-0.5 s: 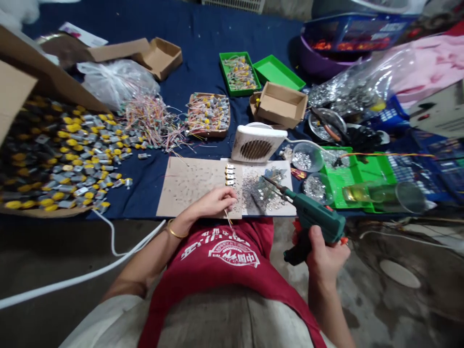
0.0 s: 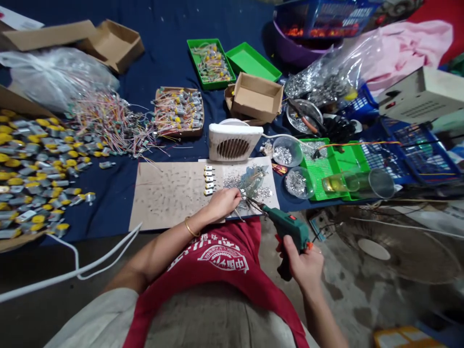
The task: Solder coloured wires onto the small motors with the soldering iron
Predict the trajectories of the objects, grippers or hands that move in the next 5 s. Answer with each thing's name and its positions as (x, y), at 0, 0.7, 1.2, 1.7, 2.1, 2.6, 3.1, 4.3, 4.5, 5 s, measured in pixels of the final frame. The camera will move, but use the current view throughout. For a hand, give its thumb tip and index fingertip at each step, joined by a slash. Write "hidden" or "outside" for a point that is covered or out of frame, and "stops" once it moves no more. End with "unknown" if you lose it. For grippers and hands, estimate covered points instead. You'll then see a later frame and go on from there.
green soldering gun: (289, 229) (285, 223) (284, 222) (282, 220) (278, 223) (284, 226) (286, 227) (318, 228) (327, 233) (300, 219)
thin coloured wire pair: (237, 210) (237, 208) (237, 208) (238, 208) (238, 209) (237, 210) (237, 209) (236, 219) stops
left hand: (239, 197)/(239, 200) (238, 196)/(239, 200) (239, 196)/(238, 201) (239, 196)/(238, 201) (239, 196)/(238, 200) (238, 196)/(237, 200) (237, 196)/(238, 200) (253, 194)/(253, 192) (252, 190)/(250, 193) (225, 210)/(224, 212)
right hand: (284, 234)/(281, 247) (280, 229)/(281, 246) (279, 228)/(281, 246) (278, 226)/(282, 247) (271, 229)/(275, 240) (278, 232)/(280, 248) (281, 232)/(281, 249) (313, 234)/(305, 241) (322, 237)/(314, 242) (295, 226)/(291, 234)

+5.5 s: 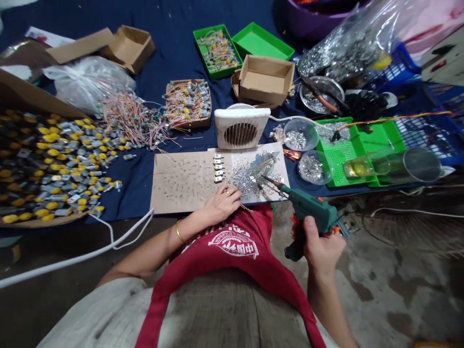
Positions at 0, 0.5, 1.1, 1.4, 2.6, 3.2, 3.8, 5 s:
green soldering gun: (311, 210) (308, 210) (283, 209) (282, 208) (288, 209) (283, 209) (281, 207) (277, 209)
thin coloured wire pair: (241, 205) (243, 191) (236, 196) stops
left hand: (236, 202)/(237, 206) (234, 190)/(237, 192) (235, 187)/(235, 190) stops
right hand: (305, 215)/(300, 222) (302, 215)/(297, 226) (276, 216)/(277, 229) (276, 215)/(278, 229) (282, 214)/(284, 231) (277, 214)/(279, 232) (274, 212)/(277, 230) (269, 214)/(272, 230)

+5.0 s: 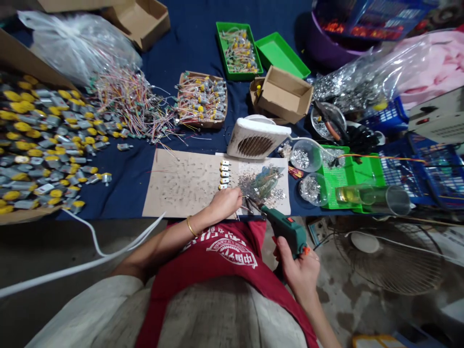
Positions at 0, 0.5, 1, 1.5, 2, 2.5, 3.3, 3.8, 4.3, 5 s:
green soldering gun: (286, 229) (299, 228) (302, 230) (314, 229) (284, 212) (273, 216) (261, 198) (256, 193) (256, 192) (271, 199)
thin coloured wire pair: (239, 207) (239, 206) (238, 208) (221, 194) (209, 199) (211, 196) (216, 189) stops
left hand: (238, 197)/(239, 198) (237, 197)/(238, 199) (237, 197)/(239, 200) (220, 198)/(220, 199) (204, 209)/(206, 207) (207, 198)/(210, 201) (213, 189)/(216, 192) stops
right hand: (280, 235)/(277, 249) (292, 234)/(284, 243) (299, 237)/(287, 245) (307, 236)/(296, 241) (280, 222)/(277, 223) (269, 228)/(273, 245) (253, 209)/(269, 229) (248, 202)/(265, 222) (249, 204)/(265, 222) (272, 200)/(265, 218)

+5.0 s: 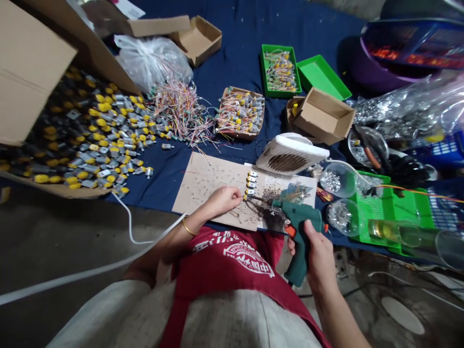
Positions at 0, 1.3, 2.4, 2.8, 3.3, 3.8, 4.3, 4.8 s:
green soldering gun: (301, 219) (298, 221) (295, 220) (294, 219) (294, 215) (300, 217) (304, 222) (314, 234)
left hand: (238, 200)/(240, 202) (238, 199)/(240, 202) (238, 198)/(239, 201) (238, 198)/(239, 201) (238, 198)/(239, 202) (238, 198)/(239, 202) (240, 198)/(240, 201) (227, 203)/(228, 203)
right hand: (303, 220)/(291, 237) (295, 229)/(292, 244) (288, 229)/(295, 254) (288, 228)/(290, 250) (287, 224)/(290, 246) (295, 225)/(292, 245) (298, 230)/(297, 248) (312, 243)/(302, 256)

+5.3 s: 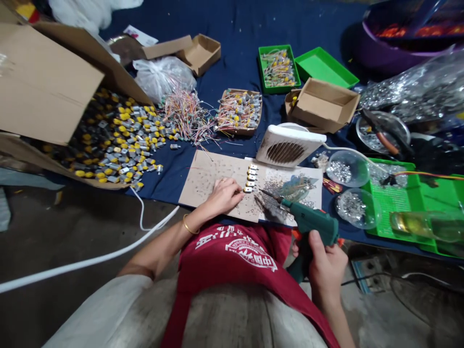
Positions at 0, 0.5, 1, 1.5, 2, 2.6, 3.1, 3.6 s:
green soldering gun: (313, 222) (288, 222) (285, 223) (283, 223) (278, 225) (289, 225) (287, 225) (303, 222)
left hand: (240, 195)/(239, 196) (240, 193)/(240, 197) (240, 194)/(241, 197) (240, 193)/(241, 197) (240, 193)/(241, 197) (240, 193)/(241, 197) (240, 194)/(242, 197) (229, 200)/(235, 187)
right hand: (309, 231)/(300, 246) (285, 230)/(286, 250) (277, 231)/(278, 239) (278, 230)/(278, 240) (276, 234)/(274, 235) (283, 233)/(281, 239) (282, 233)/(279, 234) (295, 230)/(295, 247)

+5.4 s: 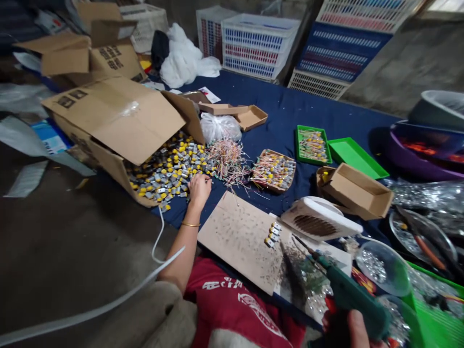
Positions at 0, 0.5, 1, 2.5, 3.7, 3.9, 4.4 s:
green soldering gun: hidden (352, 303) (359, 310) hidden outside outside outside
thin coloured wire pair: hidden (218, 177) (232, 214) (262, 252) (311, 277) (327, 273) (333, 268)
left hand: (210, 179)/(212, 180) (220, 180)/(220, 179) (232, 217)/(234, 217) (260, 253)/(261, 257) (308, 274)/(307, 280) (323, 276)/(322, 280) (329, 272)/(327, 275)

